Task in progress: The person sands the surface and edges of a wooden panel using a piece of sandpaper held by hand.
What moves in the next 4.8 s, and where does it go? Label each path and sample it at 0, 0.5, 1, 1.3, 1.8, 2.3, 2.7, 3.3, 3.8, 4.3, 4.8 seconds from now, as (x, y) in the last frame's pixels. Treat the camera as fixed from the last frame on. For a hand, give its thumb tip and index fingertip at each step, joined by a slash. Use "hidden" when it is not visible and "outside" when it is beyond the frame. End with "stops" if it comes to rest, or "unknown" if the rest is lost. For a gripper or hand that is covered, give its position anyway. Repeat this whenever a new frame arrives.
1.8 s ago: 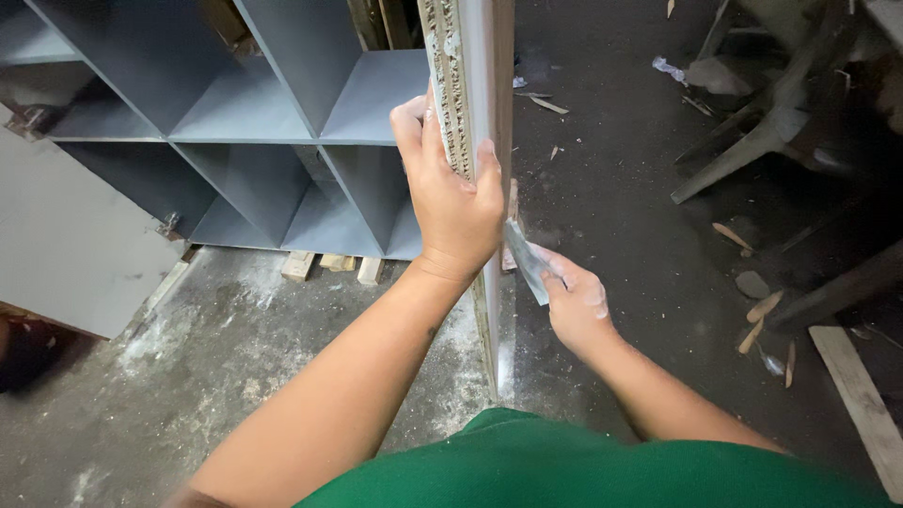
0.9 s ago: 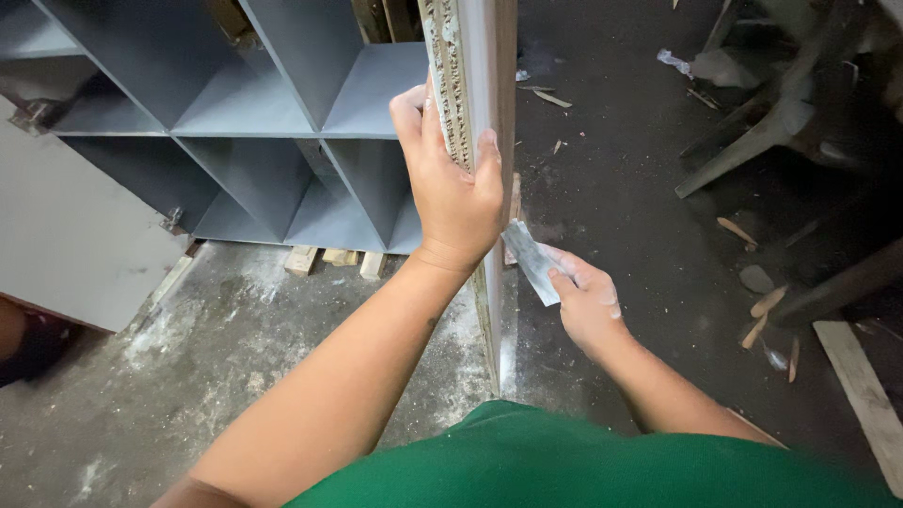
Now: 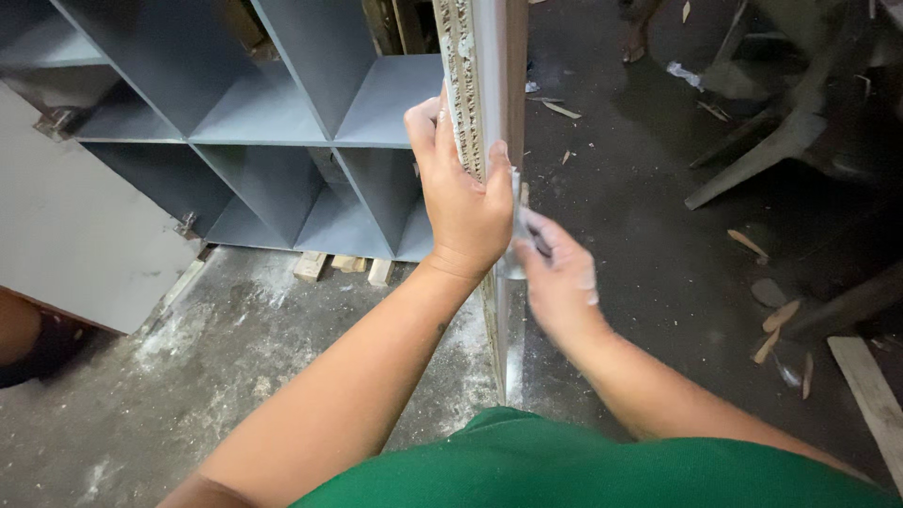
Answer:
wooden door panel: (499, 138) (497, 135) (499, 143) (499, 135) (489, 137) (485, 138) (486, 134) (515, 156) (522, 162) (518, 160) (515, 144)
piece of grey sandpaper: (519, 226) (500, 115) (512, 35) (515, 128) (497, 67) (499, 96) (501, 118) (531, 300) (522, 126) (592, 77) (561, 240)
left hand: (497, 148)/(455, 81) (509, 139)/(461, 83) (497, 146)/(460, 86) (492, 143)/(457, 84) (486, 145)/(452, 82) (493, 145)/(454, 71) (495, 138)/(451, 77) (500, 139)/(475, 98) (505, 144)/(479, 103) (509, 147)/(478, 100) (507, 149)/(473, 96)
right hand: (522, 241)/(516, 215) (511, 184)/(506, 134) (526, 76)/(513, 14) (530, 144)/(514, 90) (513, 78)/(498, 21) (519, 202)/(504, 164) (505, 175)/(500, 128) (541, 302)/(526, 268) (547, 192)/(529, 153) (606, 86)/(608, 58) (531, 200)/(511, 195)

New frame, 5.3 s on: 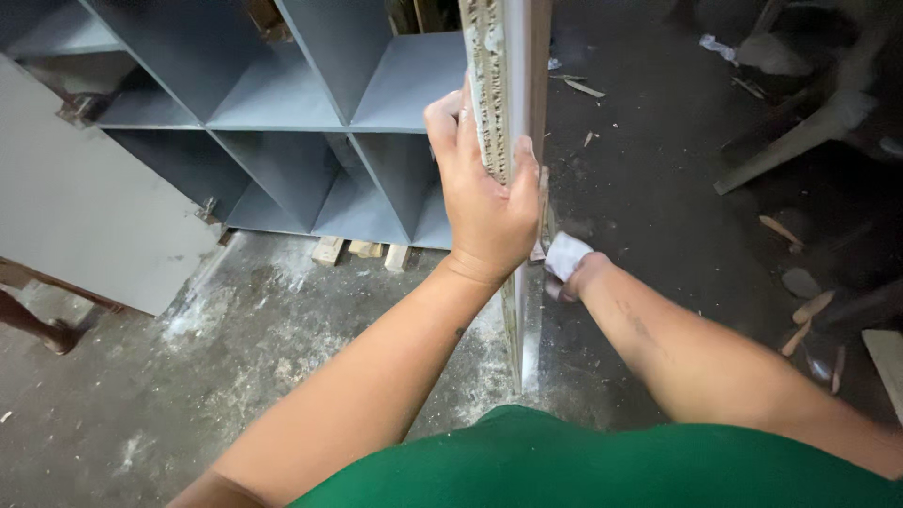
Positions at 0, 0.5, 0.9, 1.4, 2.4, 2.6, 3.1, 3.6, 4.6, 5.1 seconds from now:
wooden door panel: (528, 134) (531, 141) (529, 151) (529, 157) (532, 166) (538, 163) (539, 163) (518, 159) (536, 236) (523, 215)
piece of grey sandpaper: (566, 255) (578, 283) (542, 266) (570, 213) (569, 258) (525, 276) (526, 280) (581, 207) hidden hidden
left hand: (519, 145)/(480, 86) (520, 142)/(485, 92) (515, 143)/(484, 99) (512, 142)/(482, 100) (516, 140)/(484, 104) (519, 136)/(484, 100) (525, 142)/(487, 102) (541, 196)/(484, 101) (541, 301)/(511, 222) (537, 286)/(499, 198)
right hand: (537, 210)/(519, 202) (564, 255)/(546, 251) (560, 267)/(548, 263) (574, 251)/(578, 216) (576, 299)/(567, 252) (540, 296)/(536, 255) (554, 315)/(550, 276) (588, 233)/(579, 202) (583, 120)/(571, 91) (592, 116)/(583, 87)

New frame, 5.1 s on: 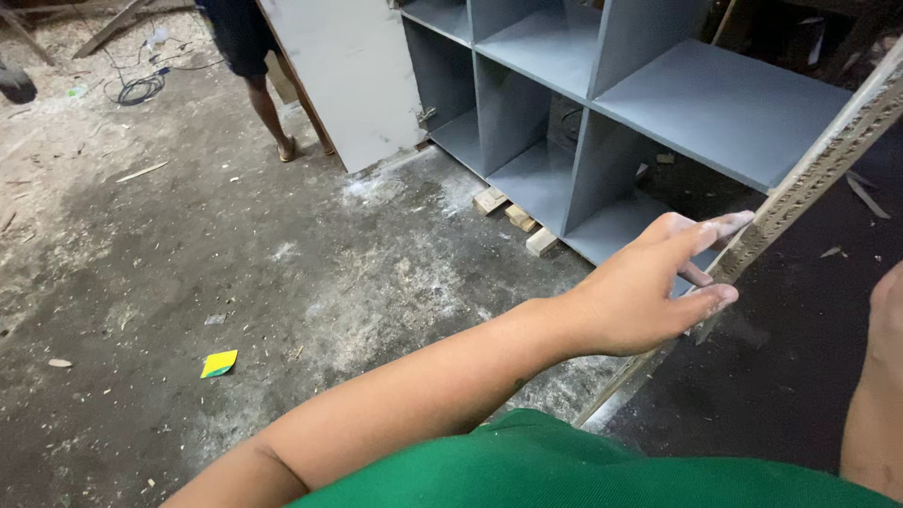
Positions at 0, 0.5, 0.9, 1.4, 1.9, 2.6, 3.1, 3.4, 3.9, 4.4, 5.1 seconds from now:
wooden door panel: (762, 233) (771, 214) (780, 197) (775, 200) (726, 215) (721, 230) (720, 225) (724, 216) (729, 212) (730, 216) (717, 203)
piece of grey sandpaper: hidden hidden hidden hidden (729, 274) (739, 276) (735, 294) (760, 218) (779, 196) (784, 200) (698, 268)
left hand: (730, 300)/(747, 209) (738, 274)/(758, 203) (756, 252)/(770, 190) (743, 276)/(765, 198) (696, 272)/(707, 192) (675, 266)/(694, 192) (678, 272)/(693, 199) (688, 281)/(702, 201) (689, 285)/(703, 200) (680, 290)/(707, 209) (678, 257)/(692, 207)
right hand: (885, 208)/(896, 174) (901, 199)/outside outside (852, 170)/(893, 118) (752, 265)/(750, 230) (729, 280)/(745, 244) (727, 305)/(740, 265) (733, 261)/(758, 212) (739, 244)/(775, 188) (745, 239)/(779, 180) (720, 266)/(730, 227)

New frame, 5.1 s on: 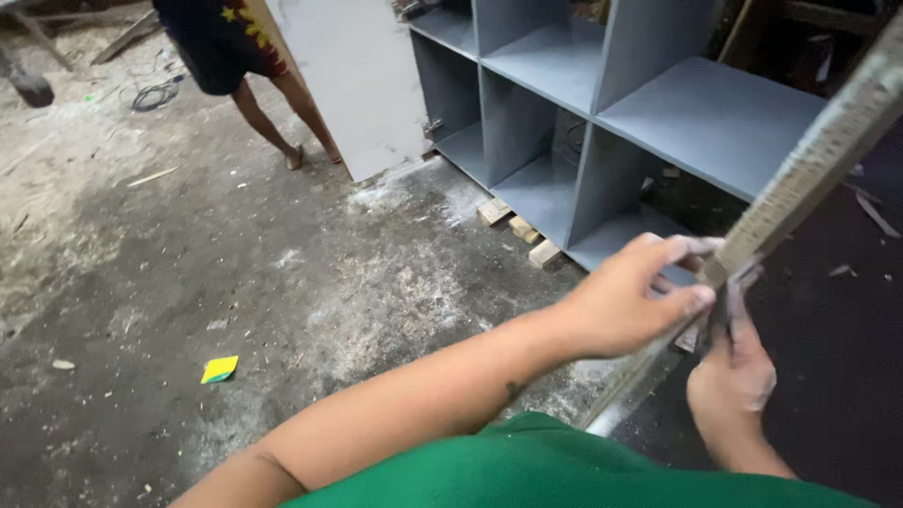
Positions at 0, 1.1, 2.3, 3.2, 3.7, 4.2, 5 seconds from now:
wooden door panel: (751, 240) (768, 215) (762, 226) (809, 225) (736, 215) (734, 193) (735, 196)
piece of grey sandpaper: (725, 303) (770, 306) (699, 282) (770, 259) (756, 142) (769, 69) (758, 104)
left hand: (707, 298)/(722, 242) (736, 173)/(756, 149) (760, 203)/(746, 162) (803, 228)/(791, 175) (703, 164)/(709, 144) (706, 77)/(703, 82) (710, 58)/(700, 78)
right hand: (750, 303)/(761, 262) (759, 326)/(797, 276) (687, 325)/(712, 278) (741, 345)/(780, 292) (720, 245)/(746, 185) (742, 154)/(791, 84) (751, 178)/(801, 97)

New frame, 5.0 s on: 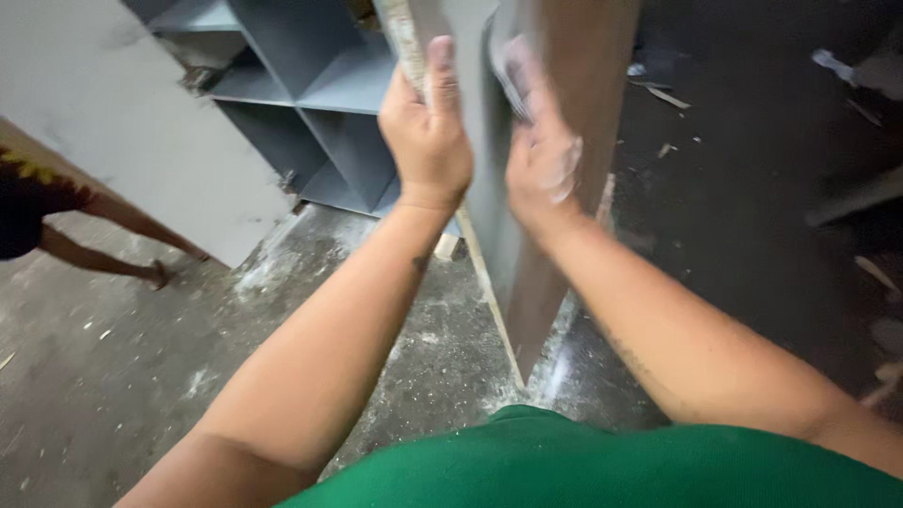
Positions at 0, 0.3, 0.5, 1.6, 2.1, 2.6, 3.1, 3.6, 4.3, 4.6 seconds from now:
wooden door panel: (519, 148) (521, 138) (499, 140) (413, 147) (398, 130) (387, 122) (390, 124) (408, 127) (465, 146) (454, 141)
piece of grey sandpaper: (505, 68) (529, 120) (564, 112) (536, 233) (534, 253) (429, 218) (444, 231) (462, 190) (517, 133) (499, 187)
left hand: (440, 49)/(450, 63) (426, 34)/(443, 59) (448, 41)/(455, 41) (410, 35)/(399, 7) (433, 50)/(419, 21) (415, 44)/(403, 23) (397, 44)/(389, 15) (391, 35)/(393, 32) (408, 25)/outside (404, 23)/outside
right hand: (532, 126)/(529, 53) (541, 172)/(538, 111) (570, 157)/(580, 109) (530, 250)/(550, 228) (528, 264)/(547, 247) (437, 239)/(447, 193) (454, 227)/(469, 183) (452, 216)/(458, 167) (509, 175)/(518, 125) (497, 200)/(499, 151)

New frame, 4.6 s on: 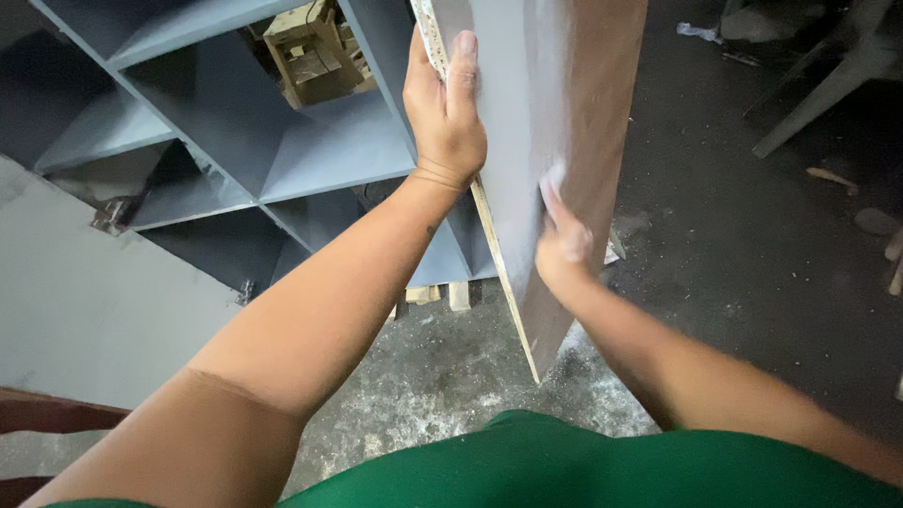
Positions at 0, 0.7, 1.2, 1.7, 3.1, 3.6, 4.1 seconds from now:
wooden door panel: (543, 148) (533, 147) (530, 142) (525, 141) (531, 155) (521, 156) (530, 151)
piece of grey sandpaper: (553, 190) (555, 126) (553, 139) (558, 93) (598, 128) (585, 143) (566, 181)
left hand: (467, 40)/(458, 15) (462, 41)/(457, 22) (461, 38)/(458, 16) (459, 38)/(455, 19) outside outside outside
right hand: (553, 205)/(543, 156) (552, 161)/(556, 107) (557, 176)/(550, 115) (553, 121)/(544, 55) (634, 134)/(636, 90) (624, 142)/(615, 103) (595, 174)/(588, 151)

